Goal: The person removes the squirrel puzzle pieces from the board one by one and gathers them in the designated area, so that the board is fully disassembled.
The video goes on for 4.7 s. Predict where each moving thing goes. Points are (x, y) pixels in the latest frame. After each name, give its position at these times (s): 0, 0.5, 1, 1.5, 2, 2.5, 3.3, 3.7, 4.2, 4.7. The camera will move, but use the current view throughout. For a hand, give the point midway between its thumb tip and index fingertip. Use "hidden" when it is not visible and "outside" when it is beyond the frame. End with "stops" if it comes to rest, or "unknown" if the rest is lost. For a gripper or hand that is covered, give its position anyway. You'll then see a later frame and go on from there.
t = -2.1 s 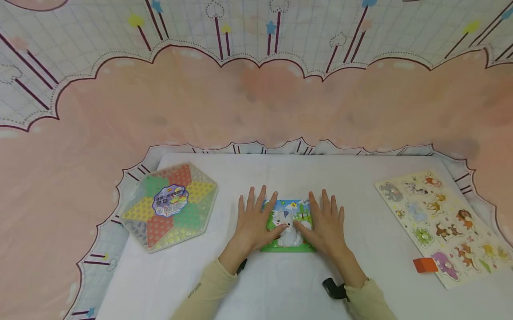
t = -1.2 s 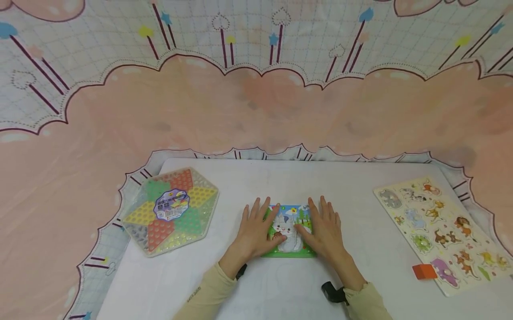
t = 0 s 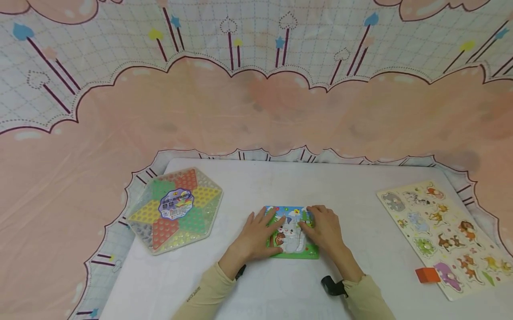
puzzle corner piece with flower and trees: (305, 217) (305, 217) (305, 216) (306, 214) (319, 208) (339, 205) (357, 205) stops
right hand: (298, 216) (298, 217) (299, 217) (304, 210) (320, 203) (340, 200) (358, 200) (358, 200) (359, 203) (336, 206)

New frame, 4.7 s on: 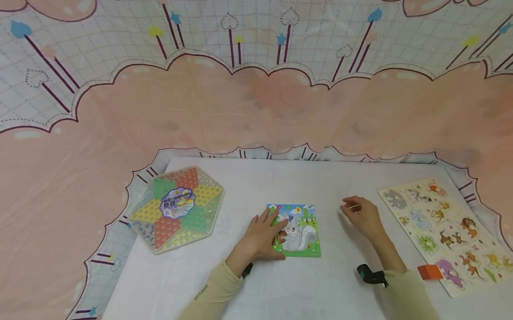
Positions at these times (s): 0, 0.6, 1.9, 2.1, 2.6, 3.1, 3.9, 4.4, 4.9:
puzzle edge piece with squirrel tail tip: (308, 230) (307, 229) (305, 227) (305, 227) (306, 224) (321, 220) (354, 219) (361, 222) (362, 221)
right hand: (337, 204) (304, 228) (304, 226) (304, 227) (305, 223) (322, 216) (356, 213) (363, 217) (364, 218)

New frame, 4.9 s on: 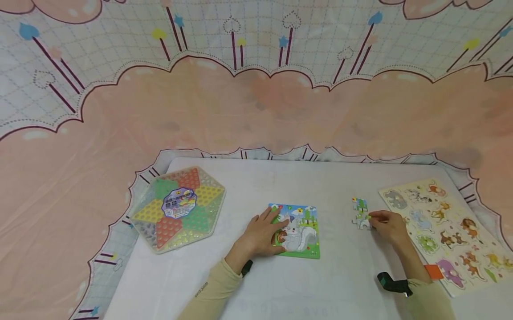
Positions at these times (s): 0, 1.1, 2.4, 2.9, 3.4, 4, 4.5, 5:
puzzle corner piece with grass and tail base: (308, 246) (308, 246) (306, 244) (306, 245) (306, 243) (307, 241) (326, 235) (352, 235)
right hand: (365, 218) (359, 216) (304, 242) (304, 244) (304, 245) (307, 240) (325, 232) (351, 232)

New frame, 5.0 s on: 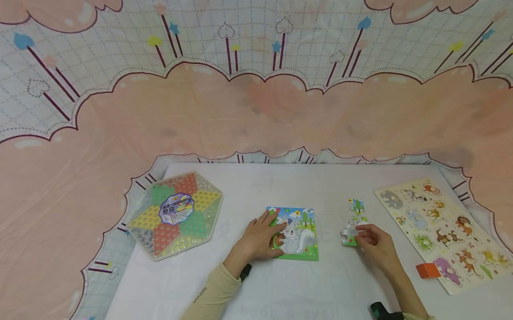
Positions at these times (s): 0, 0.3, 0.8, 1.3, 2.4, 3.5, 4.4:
puzzle corner piece with grass and tail base: (350, 236) (357, 237) (362, 238) (364, 241) (365, 241) hidden (365, 242)
right hand: (349, 232) (356, 234) (363, 236) (363, 239) (356, 242) (347, 226) (293, 221)

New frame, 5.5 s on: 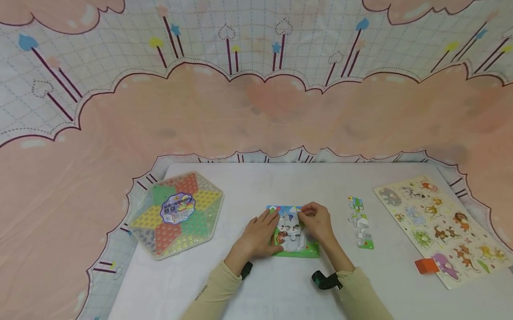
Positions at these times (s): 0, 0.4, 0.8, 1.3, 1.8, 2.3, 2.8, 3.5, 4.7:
puzzle edge piece with sky and squirrel ears: (290, 215) (290, 215) (290, 214) (291, 211) (306, 201) (323, 200) (334, 199) (339, 201) (337, 202)
right hand: (294, 213) (294, 214) (294, 213) (295, 209) (310, 200) (328, 197) (339, 197) (344, 198) (344, 200)

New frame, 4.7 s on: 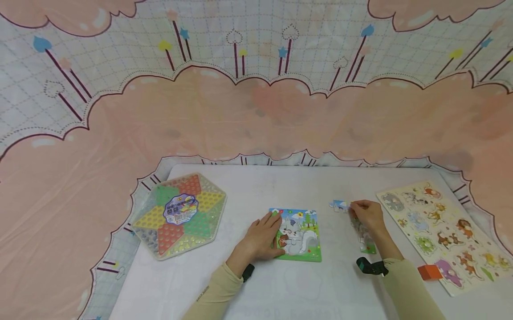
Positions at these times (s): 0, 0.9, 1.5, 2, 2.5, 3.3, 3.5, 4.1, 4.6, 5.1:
right hand: (346, 204) (338, 208) (321, 212) (305, 220) (290, 228) (287, 233) stops

